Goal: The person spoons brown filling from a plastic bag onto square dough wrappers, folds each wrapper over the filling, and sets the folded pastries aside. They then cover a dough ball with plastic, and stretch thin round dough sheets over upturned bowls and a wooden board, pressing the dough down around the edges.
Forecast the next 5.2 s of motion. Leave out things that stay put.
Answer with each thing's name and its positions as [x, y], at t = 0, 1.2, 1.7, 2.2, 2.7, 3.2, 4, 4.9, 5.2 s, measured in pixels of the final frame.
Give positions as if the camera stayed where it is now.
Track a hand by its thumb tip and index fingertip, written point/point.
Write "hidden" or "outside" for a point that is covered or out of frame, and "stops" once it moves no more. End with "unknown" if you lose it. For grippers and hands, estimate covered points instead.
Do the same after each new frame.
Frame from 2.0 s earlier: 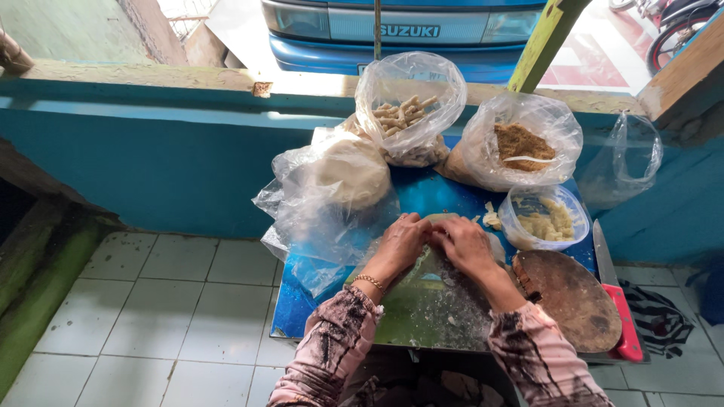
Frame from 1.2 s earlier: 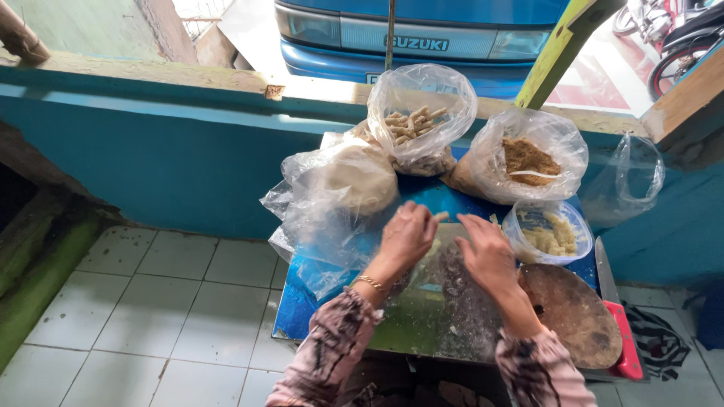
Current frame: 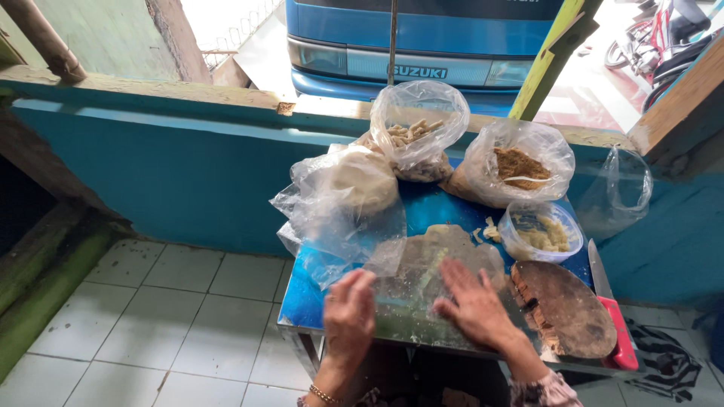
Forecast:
large clear plastic bag: [343, 215] [391, 252] [422, 270] [451, 285] [470, 294] [472, 310] [460, 315] [390, 300] [386, 309]
thick round block of dough: [362, 182] [362, 182] [384, 217] [381, 235] [386, 247] [384, 260] [379, 260] [338, 240] [338, 240]
stack of round dough wrappers: hidden hidden hidden hidden hidden [388, 273] [382, 287] [608, 352] [514, 264]
left hand: [370, 290]/[366, 272] [336, 269]/[325, 241] [333, 357]/[332, 356] [420, 399]/[420, 396] [348, 249]/[338, 234] [343, 206]/[368, 212] [364, 215]/[362, 216] [402, 325]/[409, 289] [378, 348]/[400, 320]
right hand: [434, 305]/[441, 263] [402, 345]/[412, 316] [526, 327]/[534, 309] [460, 389]/[454, 362] [437, 269]/[436, 248] [406, 258]/[406, 228] [412, 280]/[430, 258] [645, 349]/[621, 301] [534, 256]/[545, 231]

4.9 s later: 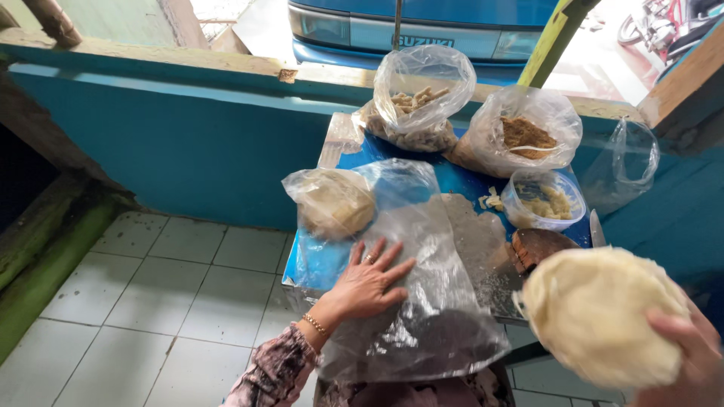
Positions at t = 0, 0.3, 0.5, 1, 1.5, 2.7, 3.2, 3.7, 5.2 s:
large clear plastic bag: [390, 271] [387, 280] [382, 279] [379, 277] [382, 268] [342, 214] [332, 233] [327, 235] [323, 244]
thick round block of dough: [336, 205] [336, 205] [336, 205] [349, 211] [368, 205] [354, 159] [349, 167] stops
stack of round dough wrappers: [603, 317] [515, 234] [496, 232] stops
left hand: [403, 294]/[410, 259] [378, 314]/[400, 289] [382, 289]/[389, 276] [346, 219]/[308, 209] [353, 215]/[346, 202] [368, 166]/[353, 140] [383, 320]/[381, 262] [315, 327]/[296, 313] [323, 320]/[326, 312]
right hand: [639, 315]/[619, 270] [535, 227]/[548, 203] [528, 232]/[549, 213] [398, 257]/[408, 222] [405, 242]/[429, 197] [373, 300]/[379, 269] [424, 338]/[426, 315] [378, 330]/[376, 294] [333, 200]/[348, 153]

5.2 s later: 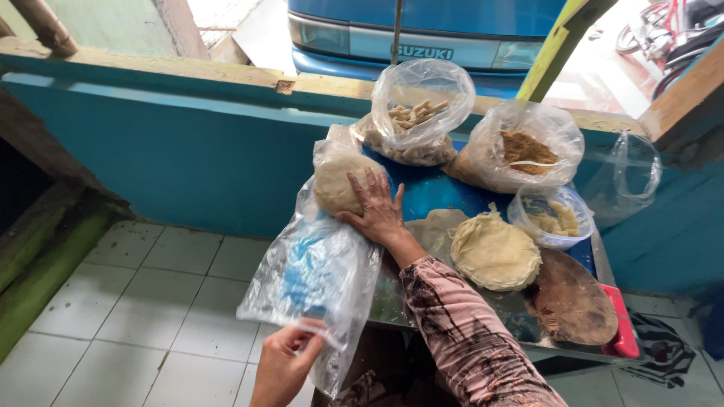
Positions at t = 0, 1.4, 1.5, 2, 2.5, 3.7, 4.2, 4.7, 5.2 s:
stack of round dough wrappers: [494, 252] [466, 265] [455, 271] [437, 260] [432, 286] [432, 288] [433, 281] stops
thin round dough sheet: hidden hidden hidden hidden hidden [444, 274] [441, 265] [436, 254] [418, 238]
left hand: [318, 337]/[321, 329] [445, 242]/[434, 234] [430, 246]/[424, 236] [411, 263]/[407, 247] [417, 276]/[415, 243] [434, 276]/[439, 266] [447, 278]/[443, 259] [438, 252]/[437, 245] [415, 223]/[418, 222]
right hand: [330, 213]/[345, 165] [491, 283]/[511, 260] [479, 280]/[494, 259] [424, 264]/[432, 258] [426, 256]/[427, 253] [450, 284]/[455, 278] [445, 259]/[448, 253] [451, 255]/[448, 247] [425, 218]/[423, 220]

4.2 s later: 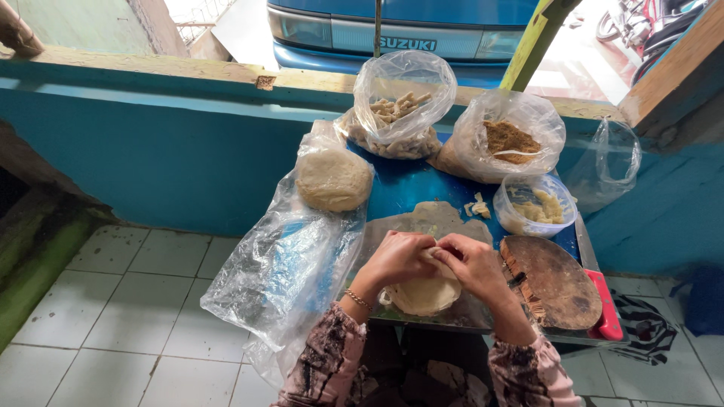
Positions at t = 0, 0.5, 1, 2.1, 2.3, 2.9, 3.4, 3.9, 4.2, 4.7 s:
thin round dough sheet: [430, 258] [425, 247] [407, 232] [400, 213] [407, 211] [539, 228] [542, 274] [543, 262] [562, 294] [540, 280]
left hand: [436, 270]/[432, 252] [426, 245]/[426, 238] [403, 217]/[406, 215] [379, 188]/[378, 188] [385, 190]/[384, 190] [522, 210]/[522, 205] [504, 293]/[509, 296] [537, 289]/[540, 277] [536, 278]/[541, 267] [523, 246]/[523, 231]
right hand: [434, 251]/[437, 245] [439, 247]/[437, 239] [413, 211]/[411, 213] [421, 186]/[414, 188] [431, 189]/[425, 189] [577, 224]/[574, 215] [568, 316]/[572, 297] [541, 287]/[545, 274] [592, 272]/[585, 267] [575, 273]/[577, 273]

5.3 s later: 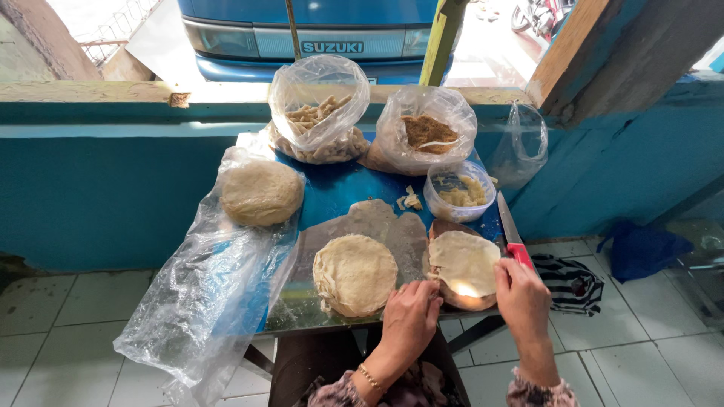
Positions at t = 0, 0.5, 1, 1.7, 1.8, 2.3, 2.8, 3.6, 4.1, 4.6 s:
left hand: [439, 302]/[437, 291] [444, 293]/[438, 287] [428, 229]/[429, 227] [430, 267]/[424, 262] [430, 264]/[423, 258] [432, 255]/[428, 252] [424, 251]/[426, 246] [343, 296]/[329, 283] [341, 289]/[331, 264] [342, 285]/[332, 260]
right hand: [497, 267]/[499, 264] [490, 274]/[498, 273] [488, 270]/[494, 270] [463, 307]/[471, 296] [463, 302]/[469, 296] [453, 294]/[460, 292] [454, 297]/[454, 285] [360, 294]/[360, 285] [350, 301]/[357, 281] [344, 285]/[359, 274]

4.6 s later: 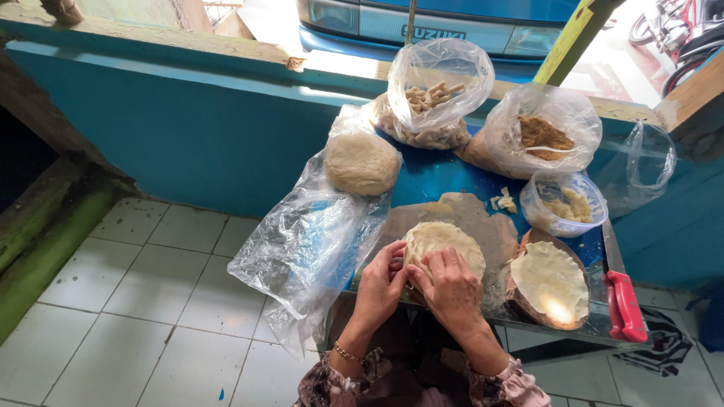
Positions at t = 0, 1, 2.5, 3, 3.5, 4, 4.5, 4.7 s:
thin round dough sheet: hidden [454, 251] [445, 280] [445, 298] [443, 298] [442, 298] [442, 304] [445, 308]
left hand: [411, 268]/[406, 242] [440, 273]/[428, 238] [400, 290]/[430, 283] [426, 324]/[434, 305] [434, 340]/[434, 307] [438, 340]/[434, 319] [431, 337]/[432, 315] [441, 345]/[440, 317]
right hand: [414, 269]/[429, 262] [477, 232]/[481, 233] [438, 324]/[437, 310] [455, 346]/[460, 327] [451, 346]/[452, 338] [448, 339]/[447, 336] [443, 338]/[444, 329] [443, 343]/[452, 331]

